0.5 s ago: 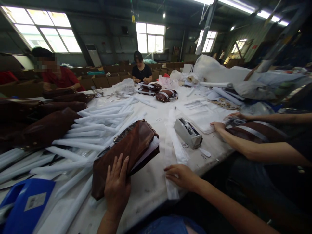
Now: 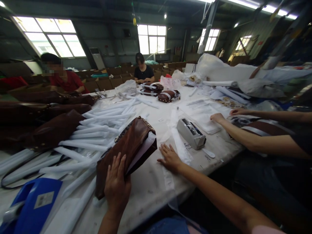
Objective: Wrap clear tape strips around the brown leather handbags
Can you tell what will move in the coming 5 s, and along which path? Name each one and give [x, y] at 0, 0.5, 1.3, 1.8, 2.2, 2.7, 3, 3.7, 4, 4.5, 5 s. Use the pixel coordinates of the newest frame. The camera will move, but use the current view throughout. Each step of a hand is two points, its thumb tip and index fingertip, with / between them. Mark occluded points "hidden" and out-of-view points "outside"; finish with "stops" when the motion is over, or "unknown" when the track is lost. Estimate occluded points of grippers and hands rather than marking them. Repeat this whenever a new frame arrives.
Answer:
brown leather handbag: [127, 155] [138, 161] [143, 161] [141, 160] [139, 157] [138, 158] [137, 159] [139, 159] stops
translucent white wrapping strip: [168, 168] [161, 155] [152, 138] [151, 141] [148, 151] [152, 148] [152, 149] [156, 156] [158, 159] [158, 159] [156, 155]
left hand: [126, 172]/[124, 156] [136, 179]/[145, 163] [153, 173]/[156, 164] [147, 172]/[153, 162] [144, 170]/[151, 162] [152, 174]/[156, 160] [149, 172]/[155, 160] [153, 170]/[159, 160] [153, 170]/[159, 160] [153, 171]/[159, 161] [150, 172]/[158, 160]

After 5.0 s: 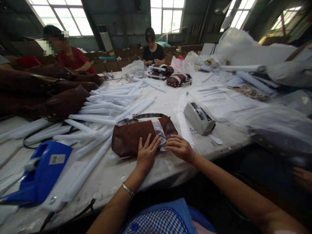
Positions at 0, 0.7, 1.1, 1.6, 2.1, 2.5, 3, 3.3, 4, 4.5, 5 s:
left hand: [152, 149]/[161, 138] [161, 147]/[161, 139] stops
right hand: [169, 147]/[164, 149] [167, 146]/[166, 142] [167, 143]/[162, 139] [171, 169]/[166, 159] [169, 171]/[163, 157] [170, 156]/[166, 154] [169, 154]/[167, 148] [172, 154]/[163, 154] [172, 164]/[164, 165] [171, 165]/[164, 165] [167, 147]/[161, 147]

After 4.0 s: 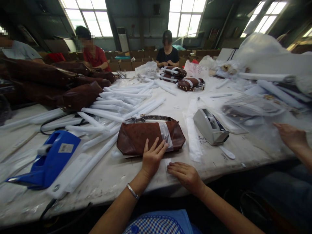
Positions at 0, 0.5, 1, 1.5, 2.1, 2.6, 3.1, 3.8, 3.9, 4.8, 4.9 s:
translucent white wrapping strip: [166, 135] [166, 134] [164, 136] [162, 136] [167, 134] [170, 134] [170, 132] [165, 135] [163, 136] [157, 137] [156, 137]
piece of clear tape: hidden hidden hidden hidden hidden hidden [230, 143] [204, 150] [189, 148] [167, 115] hidden
left hand: [163, 151]/[169, 145] [165, 151]/[168, 149] [162, 155]/[167, 151] [160, 154]/[166, 152] [158, 154]/[168, 144] [159, 155]/[168, 145] [160, 154]/[168, 145] [159, 156]/[167, 145] [159, 156]/[167, 145] [159, 158]/[168, 146] [158, 159]/[168, 149]
right hand: [176, 172]/[167, 171] [175, 173]/[168, 171] [173, 153]/[167, 152] [164, 138]/[165, 138] [200, 127]/[198, 123] [218, 120]/[218, 122] [231, 138]/[227, 140] [209, 152]/[202, 151] [190, 151]/[188, 151] [165, 119]/[164, 115] [162, 134]/[158, 126]

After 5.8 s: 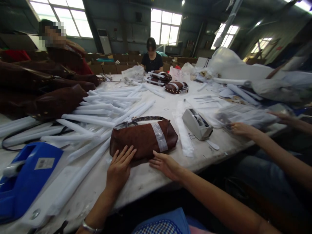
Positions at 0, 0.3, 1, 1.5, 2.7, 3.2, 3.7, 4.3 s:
brown leather handbag: [143, 140] [143, 135] [143, 132] [138, 125] [156, 142] stops
translucent white wrapping strip: hidden hidden [185, 139] [170, 157] [156, 173] [159, 171] [146, 124] [139, 124]
left hand: [128, 161]/[135, 150] [130, 161]/[132, 147] [127, 158]/[132, 144] [123, 149]/[119, 136] [145, 162]/[153, 155] stops
right hand: [154, 153]/[152, 154] [150, 151]/[150, 149] [187, 142]/[184, 141] [169, 141]/[172, 133] [148, 125]/[148, 126] [139, 127]/[140, 125] [142, 130]/[145, 130] [139, 127]/[136, 120]

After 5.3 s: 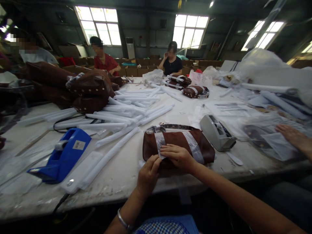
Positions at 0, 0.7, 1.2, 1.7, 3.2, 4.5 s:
brown leather handbag: [177, 147] [176, 147] [175, 141] [173, 137] stops
translucent white wrapping strip: [160, 144] [160, 144] [159, 139] [160, 136] [158, 136] [161, 135]
left hand: [157, 166]/[162, 158] [156, 167]/[167, 157] [155, 161]/[164, 150] [158, 154]/[165, 144] [154, 157]/[162, 147] [155, 155]/[160, 149]
right hand: [168, 156]/[160, 155] [195, 194]/[178, 187] [183, 190]/[175, 184] [175, 198]/[168, 198] [162, 145]/[158, 139] [168, 141]/[165, 141]

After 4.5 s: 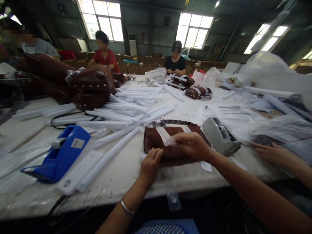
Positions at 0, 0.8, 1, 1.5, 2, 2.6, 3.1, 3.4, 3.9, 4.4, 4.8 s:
translucent white wrapping strip: [165, 136] [163, 139] [163, 138] [164, 143] stops
left hand: [158, 157]/[163, 151] [161, 160]/[167, 151] [166, 166]/[167, 152] [162, 159]/[167, 155] [162, 159]/[167, 156] [159, 161]/[165, 157] stops
right hand: [174, 144]/[170, 144] [171, 158]/[167, 153] [169, 157]/[166, 153] [183, 209]/[173, 193] [182, 196]/[173, 196] [167, 142]/[165, 141] [161, 136]/[165, 134] [201, 127]/[200, 122] [230, 131]/[230, 134] [246, 150]/[243, 151] [248, 154]/[247, 153]

